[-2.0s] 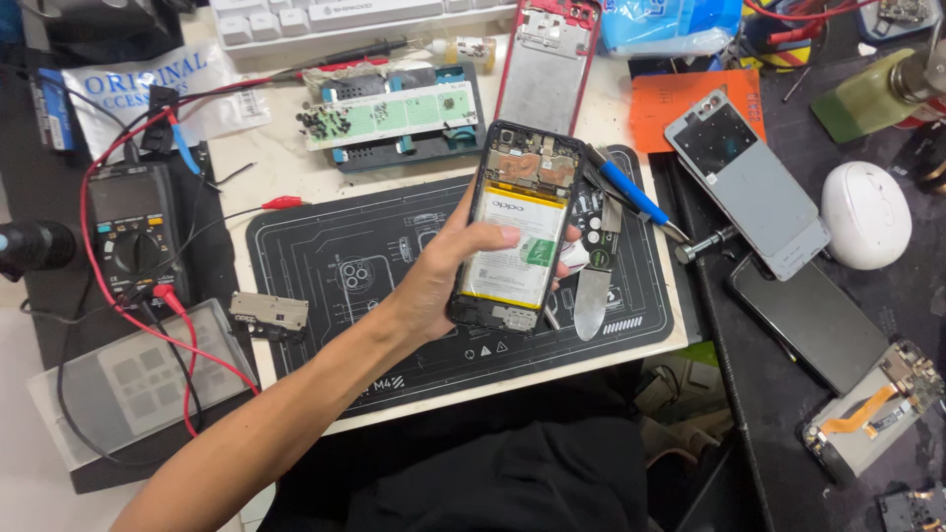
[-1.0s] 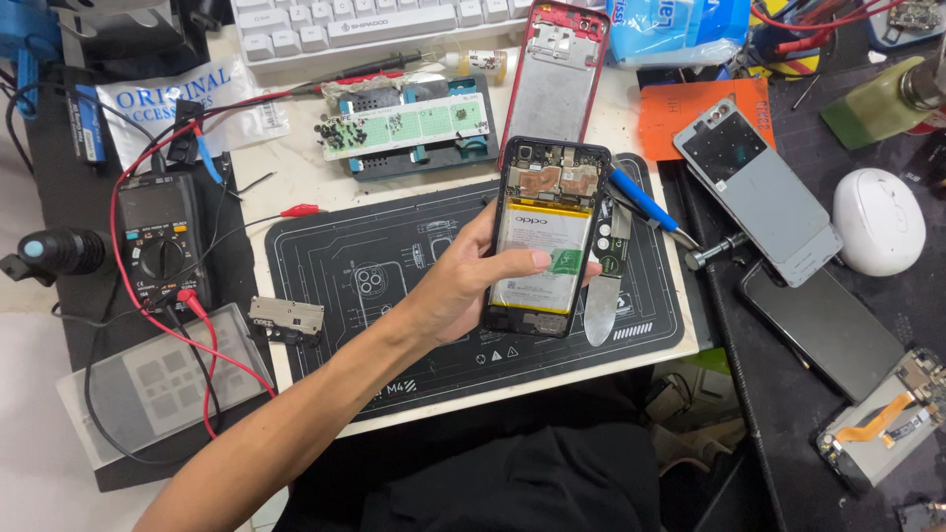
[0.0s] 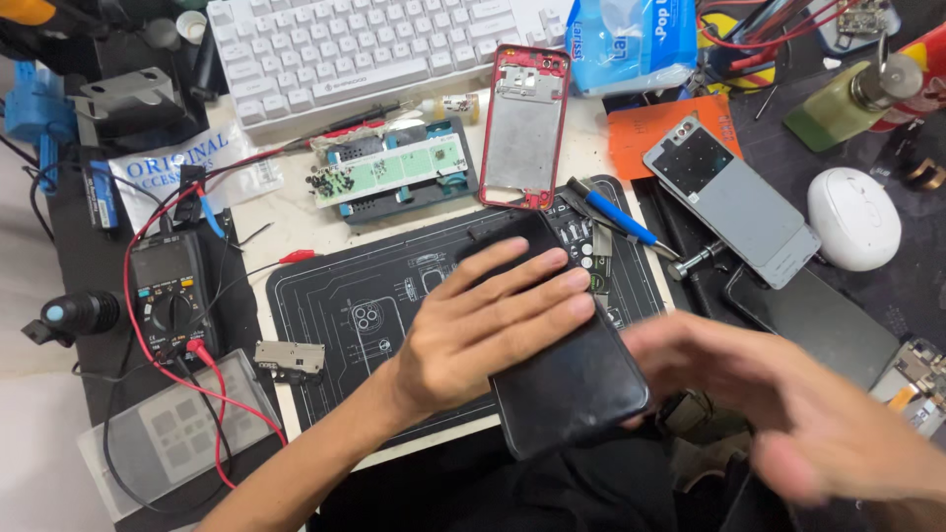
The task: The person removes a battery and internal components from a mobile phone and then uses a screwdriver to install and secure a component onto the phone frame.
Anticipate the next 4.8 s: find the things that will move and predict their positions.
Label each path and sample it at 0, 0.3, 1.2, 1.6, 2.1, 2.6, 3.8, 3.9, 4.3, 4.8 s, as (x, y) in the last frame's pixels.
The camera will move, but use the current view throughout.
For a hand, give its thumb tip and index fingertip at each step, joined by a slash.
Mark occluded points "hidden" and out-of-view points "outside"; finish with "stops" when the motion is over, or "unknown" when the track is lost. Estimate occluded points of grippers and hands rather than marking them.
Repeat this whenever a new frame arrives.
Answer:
black Oppo phone body: (553, 337) (539, 311) (523, 266) (474, 250) (454, 262) (494, 250) (493, 311) (503, 313) (509, 321) (515, 324)
dark purple Oppo back cover with grey inside: (730, 201) (730, 201) (730, 201) (730, 201) (730, 201) (734, 195) (553, 278) (533, 300) (513, 317) (520, 320)
left hand: (556, 331)/(582, 296) (558, 330)/(602, 314) (521, 253)/(480, 180) (490, 247)/(417, 166) (458, 267)/(417, 163) (456, 197)/(536, 188) (472, 241)/(542, 317) (487, 244)/(542, 317) (489, 248)/(546, 314) (494, 256)/(541, 332)
right hand: (731, 446)/(592, 366) (599, 381)/(570, 324) (563, 347)/(567, 263) (552, 333)/(530, 275) (611, 259)/(608, 195) (716, 220)/(766, 151) (588, 348)/(555, 280) (567, 362)/(510, 310) (545, 367)/(479, 333) (559, 368)/(487, 336)

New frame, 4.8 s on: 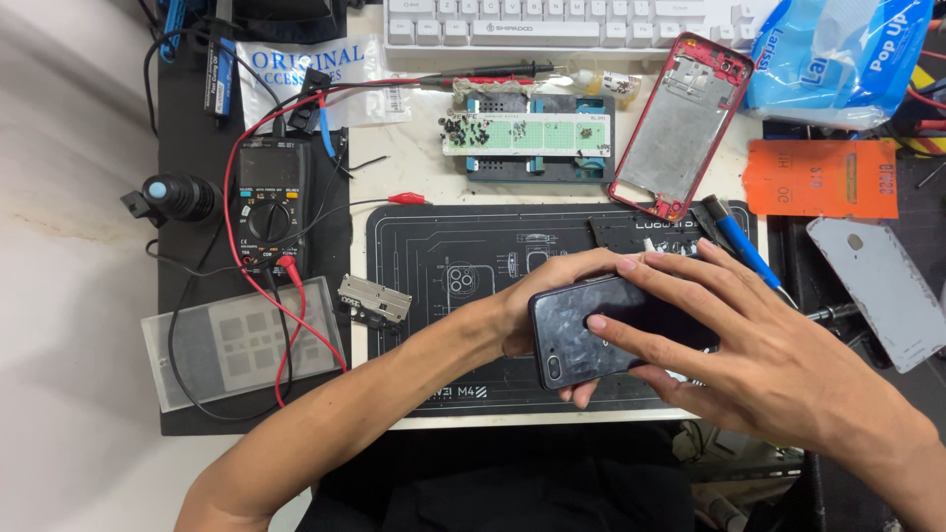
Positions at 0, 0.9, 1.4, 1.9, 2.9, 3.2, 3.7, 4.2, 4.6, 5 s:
black Oppo phone body: (621, 327) (621, 302) (598, 295) (595, 303) (626, 309) (624, 318) (631, 315) (625, 340) (640, 344) (648, 348)
dark purple Oppo back cover with grey inside: (624, 324) (620, 299) (596, 293) (593, 300) (622, 309) (620, 318) (626, 316) (621, 341) (635, 345) (642, 349)
left hand: (616, 251)/(641, 342) (606, 218)/(664, 302) (575, 244)/(658, 293) (581, 255)/(686, 253) (601, 308)/(690, 276) (596, 318)/(689, 282) (618, 307)/(699, 272) (662, 294)/(644, 293) (661, 303)/(664, 303) (663, 311)/(670, 301)
right hand: (654, 384)/(597, 333) (670, 367)/(604, 306) (687, 355)/(741, 296) (723, 312)/(719, 297) (742, 325)/(763, 282) (722, 315)/(734, 253) (730, 302)/(737, 262) (691, 313)/(679, 280) (693, 323)/(683, 288) (695, 322)/(683, 283)

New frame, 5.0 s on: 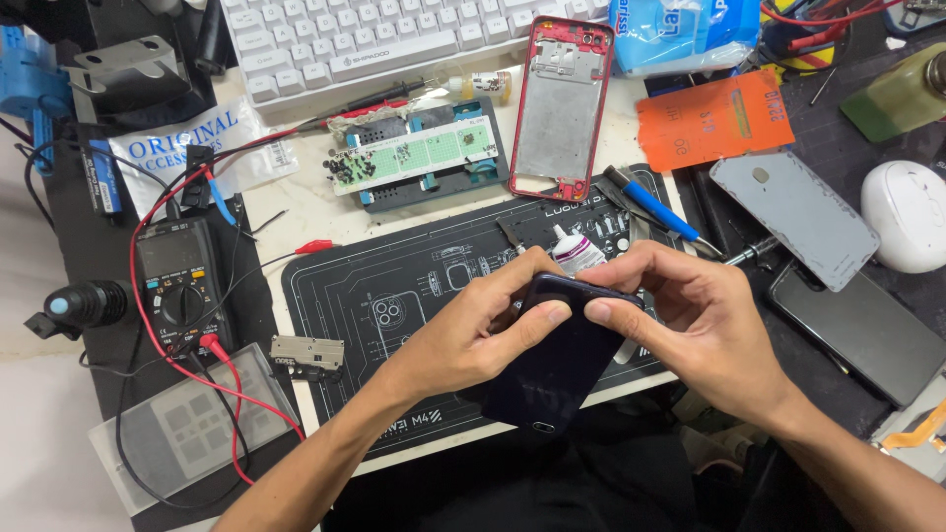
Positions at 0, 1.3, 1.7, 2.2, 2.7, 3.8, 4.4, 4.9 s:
black Oppo phone body: (559, 352) (563, 341) (572, 339) (580, 315) (564, 298) (525, 253) (525, 248) (489, 258)
dark purple Oppo back cover with grey inside: (559, 352) (563, 341) (572, 339) (580, 315) (564, 298) (525, 253) (527, 247) (494, 256)
left hand: (560, 314)/(571, 301) (548, 298)/(550, 291) (551, 283)/(562, 275) (551, 326)/(583, 283) (539, 304)/(573, 263) (511, 257)/(530, 236) (502, 245)/(506, 195) (487, 265)/(486, 188)
right hand: (598, 315)/(580, 280) (614, 294)/(599, 270) (626, 274)/(609, 254) (638, 242)/(623, 220) (597, 322)/(623, 176) (587, 323)/(566, 300) (587, 318)/(554, 314) (547, 347)/(545, 307)

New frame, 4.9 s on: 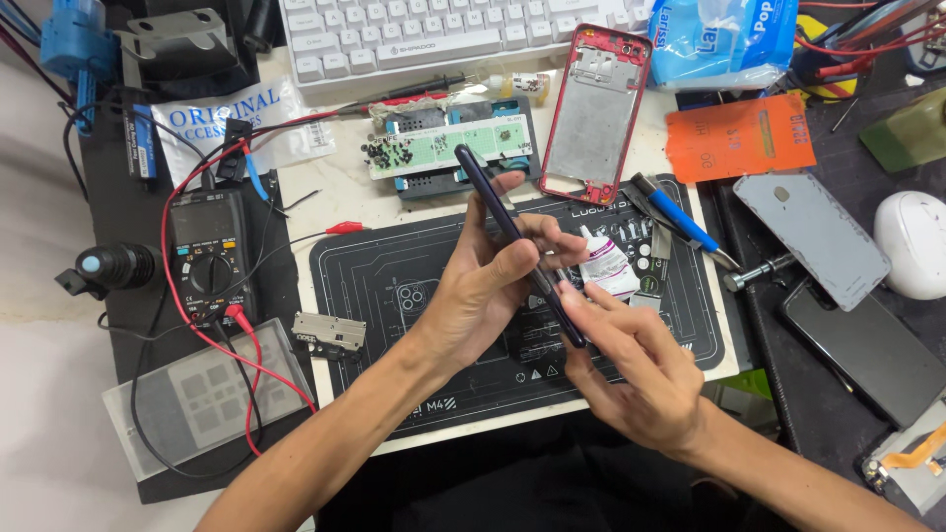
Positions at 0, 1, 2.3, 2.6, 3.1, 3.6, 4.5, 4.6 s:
black Oppo phone body: (520, 245) (526, 236) (527, 236) (527, 235) (549, 243) (560, 252) (592, 308) (593, 308)
dark purple Oppo back cover with grey inside: (525, 244) (556, 239) (563, 240) (565, 238) hidden hidden hidden hidden
left hand: (522, 250)/(519, 177) (573, 273)/(508, 155) (570, 269)/(498, 153) (572, 268)/(489, 155) (565, 260)/(513, 154) (599, 309)/(526, 173) (592, 346)/(640, 252) (592, 349)/(645, 260)
right hand: (569, 338)/(574, 296) (568, 340)/(561, 298) (564, 333)/(560, 297) (568, 321)/(564, 286) (602, 256)/(635, 161) (648, 282)/(653, 233) (685, 340)/(662, 280) (686, 336)/(665, 287)

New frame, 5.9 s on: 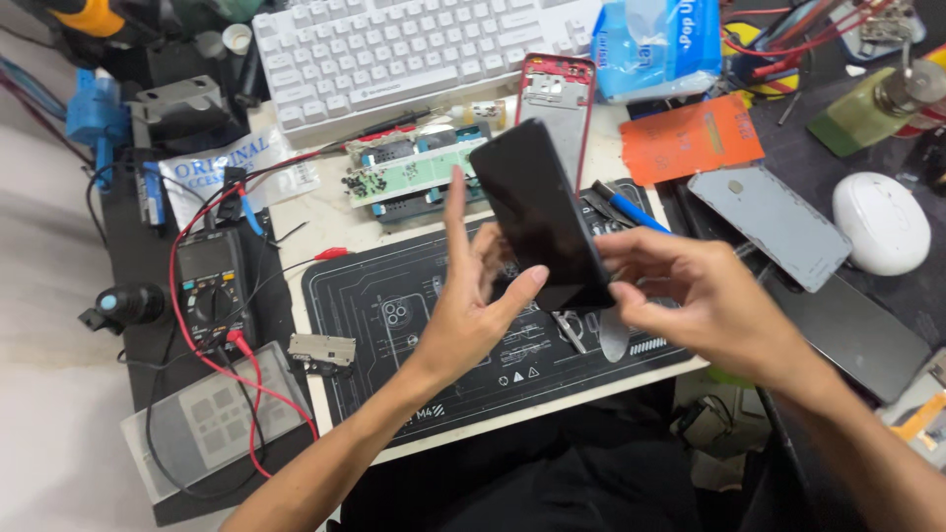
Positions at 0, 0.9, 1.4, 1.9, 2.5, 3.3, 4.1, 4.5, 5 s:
black Oppo phone body: (542, 216) (500, 244) (491, 245) (504, 252) (533, 270) (479, 224) (488, 225) (530, 233) (527, 234)
left hand: (542, 273)/(457, 170) (514, 267)/(453, 174) (530, 288)/(448, 165) (534, 304)/(461, 171) (548, 335)/(520, 189) (487, 252)/(462, 161) (505, 254)/(450, 146) (543, 308)/(500, 151) (535, 306)/(483, 158)
right hand: (613, 299)/(589, 249) (524, 223)/(502, 143) (524, 178)/(502, 156) (548, 185)/(533, 183) (611, 219)/(596, 220) (516, 328)/(504, 255) (525, 328)/(517, 264) (601, 220)/(576, 181) (593, 218)/(575, 185)

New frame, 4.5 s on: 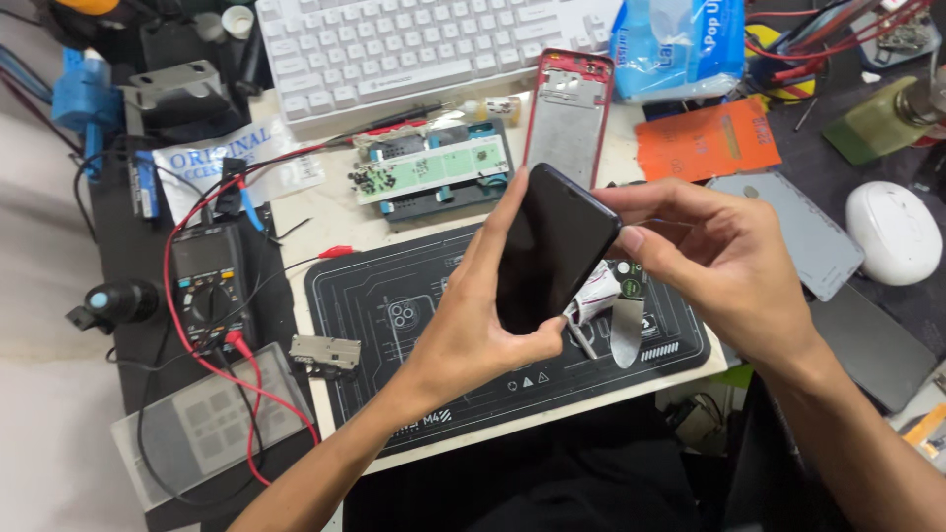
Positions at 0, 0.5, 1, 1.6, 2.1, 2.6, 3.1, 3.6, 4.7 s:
black Oppo phone body: (550, 251) (545, 250) (548, 252) (544, 254) (556, 282) (542, 297) (546, 309) (543, 270) (499, 253)
left hand: (561, 329)/(521, 165) (551, 324)/(502, 170) (559, 326)/(495, 172) (532, 329)/(535, 181) (518, 341)/(566, 215) (500, 318)/(579, 235) (513, 356)/(581, 248) (522, 347)/(539, 196) (490, 254)/(530, 234)
right hand: (626, 240)/(599, 197) (616, 235)/(596, 199) (612, 232)/(597, 195) (638, 258)/(620, 240) (631, 281)/(593, 228) (635, 275)/(607, 263) (630, 276)/(606, 268) (628, 303)/(589, 229) (657, 188)/(625, 177)

